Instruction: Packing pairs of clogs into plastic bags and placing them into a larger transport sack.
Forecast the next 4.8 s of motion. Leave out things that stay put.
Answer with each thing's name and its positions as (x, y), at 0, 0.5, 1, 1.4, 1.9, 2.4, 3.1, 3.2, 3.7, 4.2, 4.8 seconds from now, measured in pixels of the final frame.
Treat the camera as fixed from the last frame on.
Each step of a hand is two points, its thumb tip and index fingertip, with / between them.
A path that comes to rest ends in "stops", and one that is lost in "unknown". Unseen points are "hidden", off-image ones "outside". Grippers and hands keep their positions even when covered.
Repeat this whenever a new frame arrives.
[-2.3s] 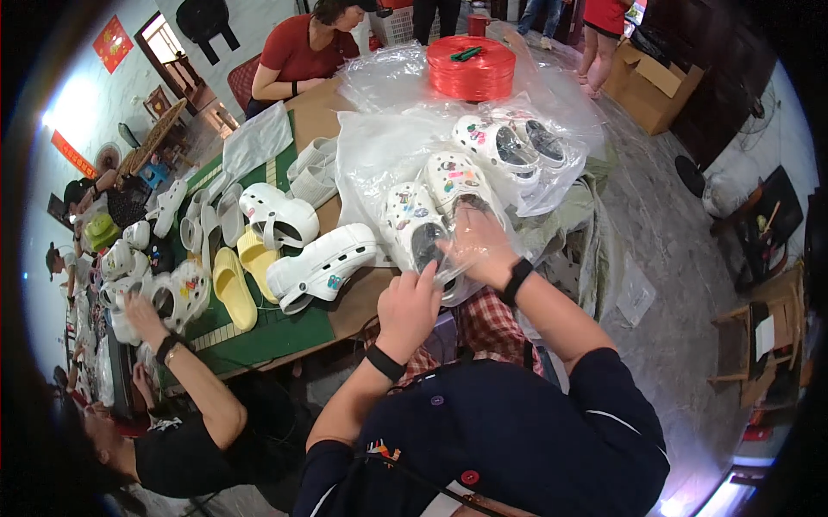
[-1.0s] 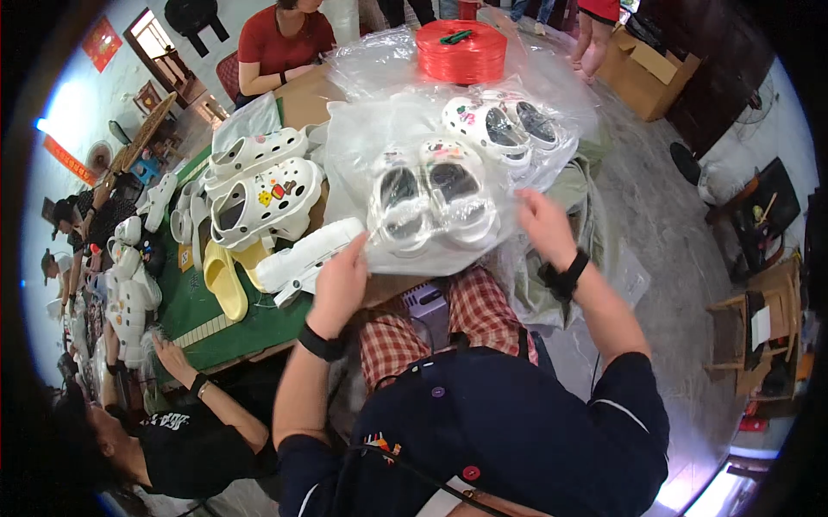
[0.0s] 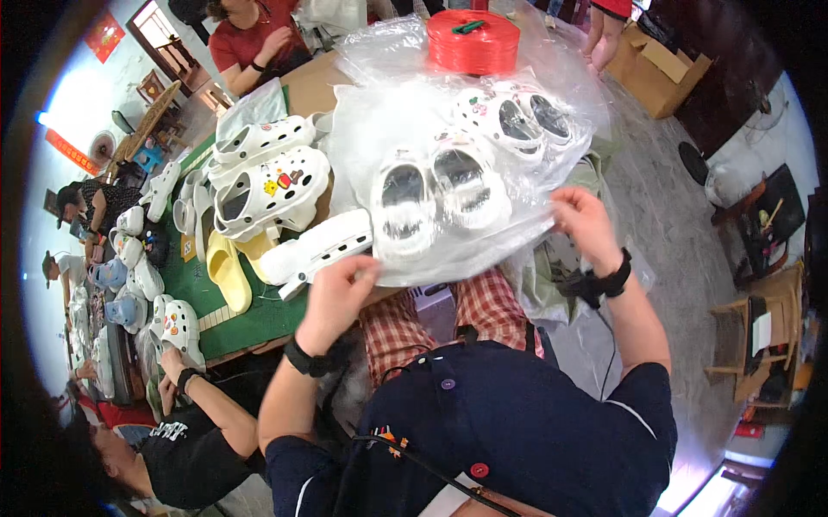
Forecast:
bagged pair of white clogs: (437, 200) (440, 209) (444, 201) (536, 164) (616, 261) (569, 250) (611, 252) (610, 226) hidden hidden hidden
large green woven sack: (556, 265) (556, 265) (556, 265) (556, 265) (556, 265) (556, 265) (598, 235) (591, 226) (568, 263) (590, 249) (576, 257)
left hand: (373, 268)/(373, 261) (399, 270)/(418, 274) (425, 255)/(433, 259) (483, 272)/(462, 218) (592, 266)/(585, 252) (544, 260)/(535, 251) (562, 340)/(572, 340) (553, 337)/(564, 333) (534, 329)/(548, 328) (544, 313)/(559, 312) (529, 322)/(555, 297)
right hand: (554, 205)/(550, 199) (505, 220)/(500, 217) (498, 232)/(485, 229) (571, 259)/(556, 238) (624, 308)/(608, 294) (581, 283)/(572, 273) (592, 244)/(611, 242) (620, 225)/(601, 220) (619, 339)/(623, 339) (679, 288)/(679, 287) (665, 251)/(680, 246)

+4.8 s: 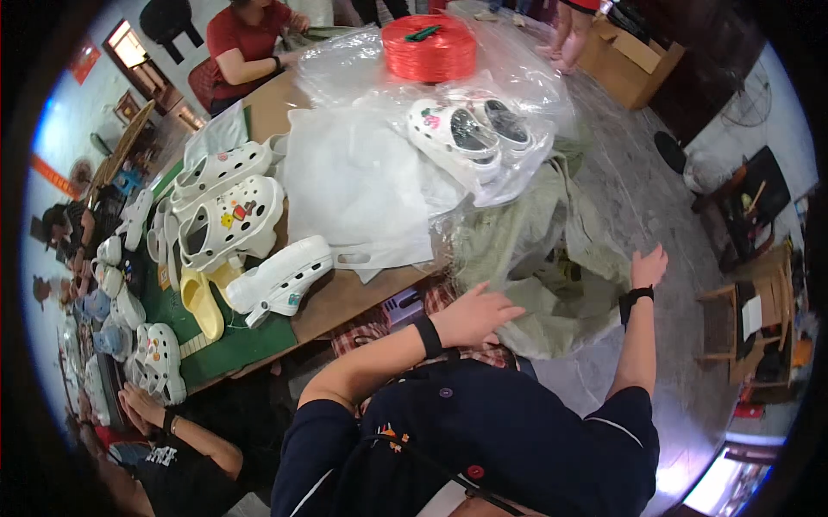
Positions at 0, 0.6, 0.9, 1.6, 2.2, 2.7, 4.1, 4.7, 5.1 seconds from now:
large green woven sack: (543, 265) (530, 240) stops
white platform clog with red and yellow charms: (233, 220) (233, 220) (231, 218) (231, 249) (209, 245) (187, 292) (267, 220) (287, 203) (445, 187)
white platform clog with green and orange charms: (222, 173) (222, 173) (222, 173) (222, 173) (222, 173) (222, 173) (242, 207) (244, 218) (375, 213)
white clog with blue charm: (281, 278) (281, 278) (281, 278) (281, 263) (298, 209) (292, 221) (306, 267) stops
left hand: (495, 337)/(520, 311) (284, 305)/(250, 266) (219, 250)/(204, 232) (238, 289)/(225, 298) (228, 292)/(220, 300) (189, 317)/(192, 311) (217, 205)/(209, 204) (226, 219)/(221, 205) (353, 250)/(358, 229)
right hand: (641, 248)/(656, 242) (338, 306)/(333, 290) (299, 322)/(300, 326) (284, 273)/(280, 279) (304, 226)/(317, 230) (301, 228)/(314, 236) (285, 216)/(281, 204) (314, 197)/(301, 187) (480, 170)/(457, 165)

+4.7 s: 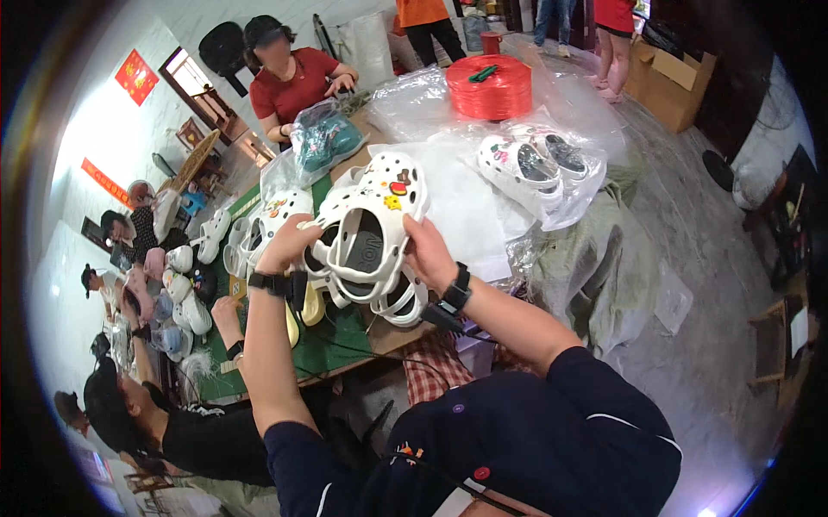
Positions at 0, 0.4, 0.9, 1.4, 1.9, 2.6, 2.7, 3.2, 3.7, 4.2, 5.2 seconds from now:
white platform clog with red and yellow charms: (380, 220) (521, 213) (516, 239) (516, 239) (516, 239) (514, 237) (513, 236) (499, 229) (517, 218) hidden hidden
white platform clog with green and orange charms: (334, 233) (458, 234) (457, 245) (457, 245) (457, 245) (457, 245) (457, 245) (444, 245) (464, 235) (535, 216) (527, 231)
white clog with blue charm: (404, 291) (404, 291) (404, 291) (397, 261) (336, 289) (335, 296) stops
white clog with pink charms: (331, 264) (331, 264) (331, 264) (338, 254) (289, 300) (299, 317) stops
clear plastic bag with white backing: (459, 207) (459, 207) (459, 207) (459, 207) (459, 207) (459, 207) (459, 207) (459, 207) (459, 207) (434, 212) (434, 228)
left hand: (318, 231)/(311, 219) (438, 266)/(442, 249) (382, 272)/(345, 264) (348, 262)/(346, 260) (307, 315)/(295, 320) (394, 338)/(391, 306) (382, 463)/(402, 404) (309, 505)/outside (358, 252)/(346, 243) (376, 238)/(360, 241) (511, 264)/(505, 239)
right hand: (406, 216)/(393, 208) (550, 197)/(530, 194) (548, 222)/(553, 213) (410, 318)/(406, 303) (358, 335)/(357, 330) (515, 269)/(525, 252) (506, 262)/(517, 247) (467, 247)/(495, 256) (496, 233)/(502, 244) (552, 243)/(543, 229) (564, 244)/(548, 229)

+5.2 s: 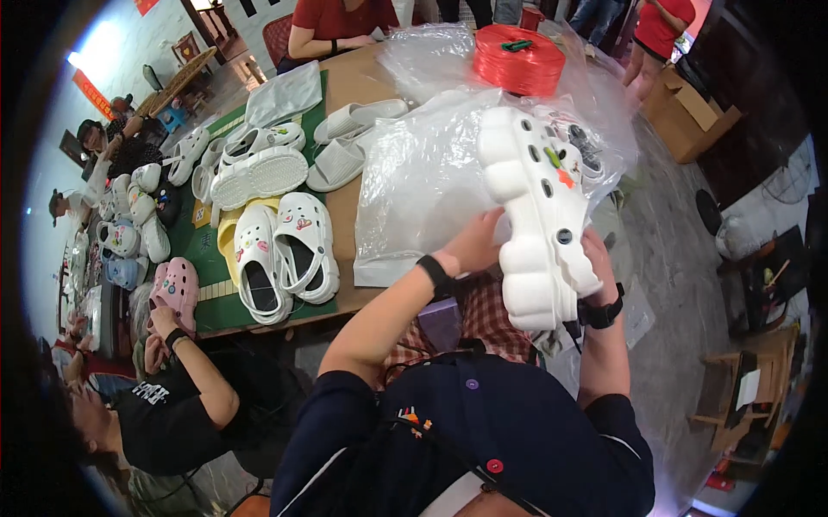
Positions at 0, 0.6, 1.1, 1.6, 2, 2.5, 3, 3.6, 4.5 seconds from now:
white platform clog with red and yellow charms: hidden (472, 186) (493, 182) (484, 261) (503, 242) (504, 227) (492, 194) (499, 217) (464, 183)
white platform clog with green and orange charms: (537, 217) (452, 242) (466, 233) (488, 330) (487, 302) (467, 275) (449, 231) (445, 257) (448, 250)
clear plastic bag with white backing: (420, 187) (406, 171) (406, 183) (433, 180) (434, 167) (424, 173) (404, 163) (414, 153) (437, 172)
left hand: (498, 243)/(497, 215) (409, 284)/(406, 254) (403, 262)/(402, 257) (415, 224)/(411, 219) (421, 228)/(423, 221) (403, 260)/(396, 259) (435, 276)/(427, 274) (506, 193)/(512, 174) (455, 226)/(452, 202)
right hand: (568, 238)/(553, 218) (484, 235)/(491, 224) (493, 216)/(498, 207) (519, 304)/(500, 288) (509, 285)/(510, 273) (497, 264)/(504, 257) (480, 225)/(486, 220) (477, 265)/(485, 239) (488, 293)/(504, 267)

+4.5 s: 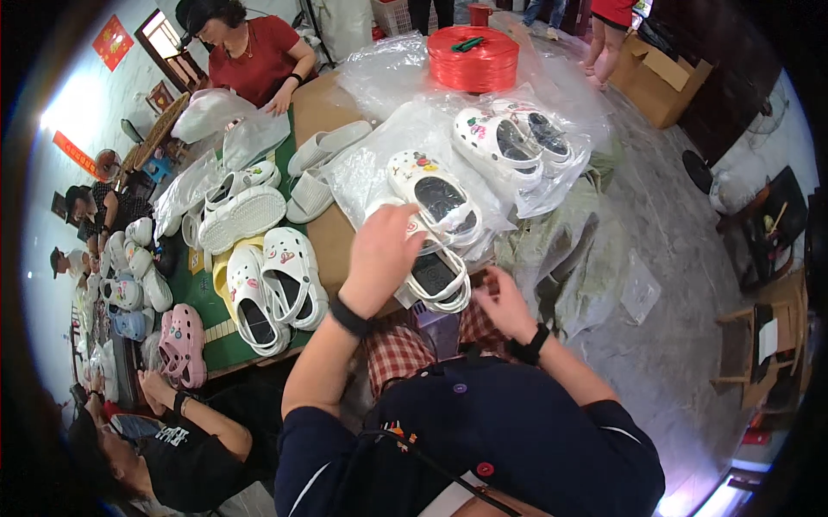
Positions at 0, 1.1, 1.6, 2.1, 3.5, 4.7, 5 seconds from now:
large green woven sack: (567, 256) (567, 256) (567, 256) (567, 256) (567, 256) (567, 256) (625, 241)
white platform clog with red and yellow charms: (436, 196) (436, 196) (403, 127) hidden (453, 204) (544, 300) (589, 309)
white platform clog with green and orange charms: (424, 261) (376, 213) (347, 138) hidden (378, 222) (527, 265) (571, 280)
clear plastic bag with white backing: (401, 187) (391, 211) (379, 132) (379, 126) (424, 225) (560, 276) (611, 283)
left hand: (423, 238)/(415, 215) (399, 285)/(378, 278) (275, 137)/(285, 160) (217, 70)/(222, 82) (398, 304)/(400, 290) (498, 284)/(493, 281) (495, 290)/(504, 291)
right hand: (473, 295)/(486, 267) (463, 254)/(469, 239) (484, 77)/(482, 71) outside (483, 275)/(484, 246) (552, 303)/(545, 290) (598, 314)/(590, 299)

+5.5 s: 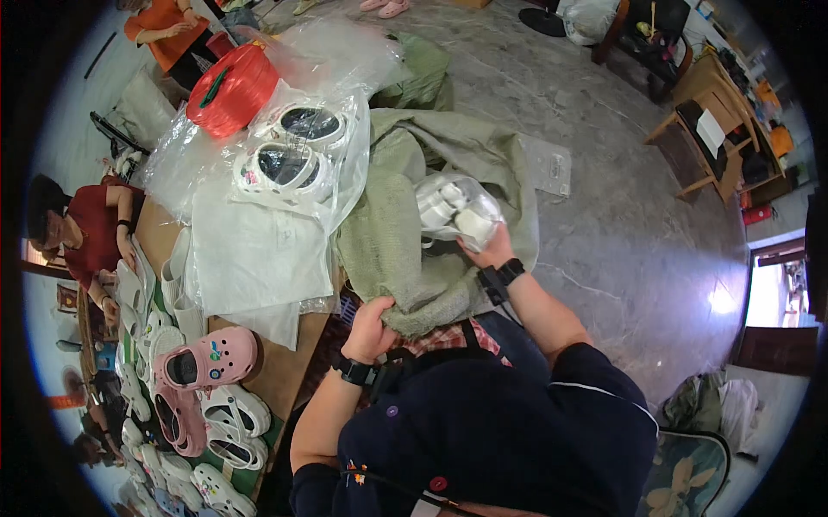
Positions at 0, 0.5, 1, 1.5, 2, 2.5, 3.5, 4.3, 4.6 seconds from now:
large green woven sack: (433, 220) (430, 231) (436, 231) (420, 226) (212, 401) stops
white platform clog with red and yellow charms: (476, 220) (513, 203) (543, 195) hidden hidden hidden hidden hidden hidden
white platform clog with green and orange charms: (441, 204) (461, 215) (501, 201) hidden hidden hidden hidden hidden hidden
clear plastic bag with white backing: (458, 211) (482, 214) (515, 204) (452, 257) hidden hidden hidden hidden hidden
plastic bag with printed label: hidden hidden hidden hidden hidden (257, 270) (253, 285) (165, 241) (227, 263)
left hand: (395, 298)/(407, 280) (347, 296)/(367, 277) (364, 293)/(385, 279) (371, 284)/(387, 274) (391, 281)/(395, 274) (254, 354)/(238, 343) (245, 328)/(227, 312) (226, 297)/(181, 291) (276, 317)/(271, 295)
right hand: (492, 214)/(475, 207) (499, 205)/(516, 217) (548, 193)/(546, 199) (554, 200)/(570, 188) (424, 177)/(432, 147) (294, 293)/(286, 280) (269, 336)/(256, 309) (205, 170)/(193, 179) (282, 197)/(273, 195)

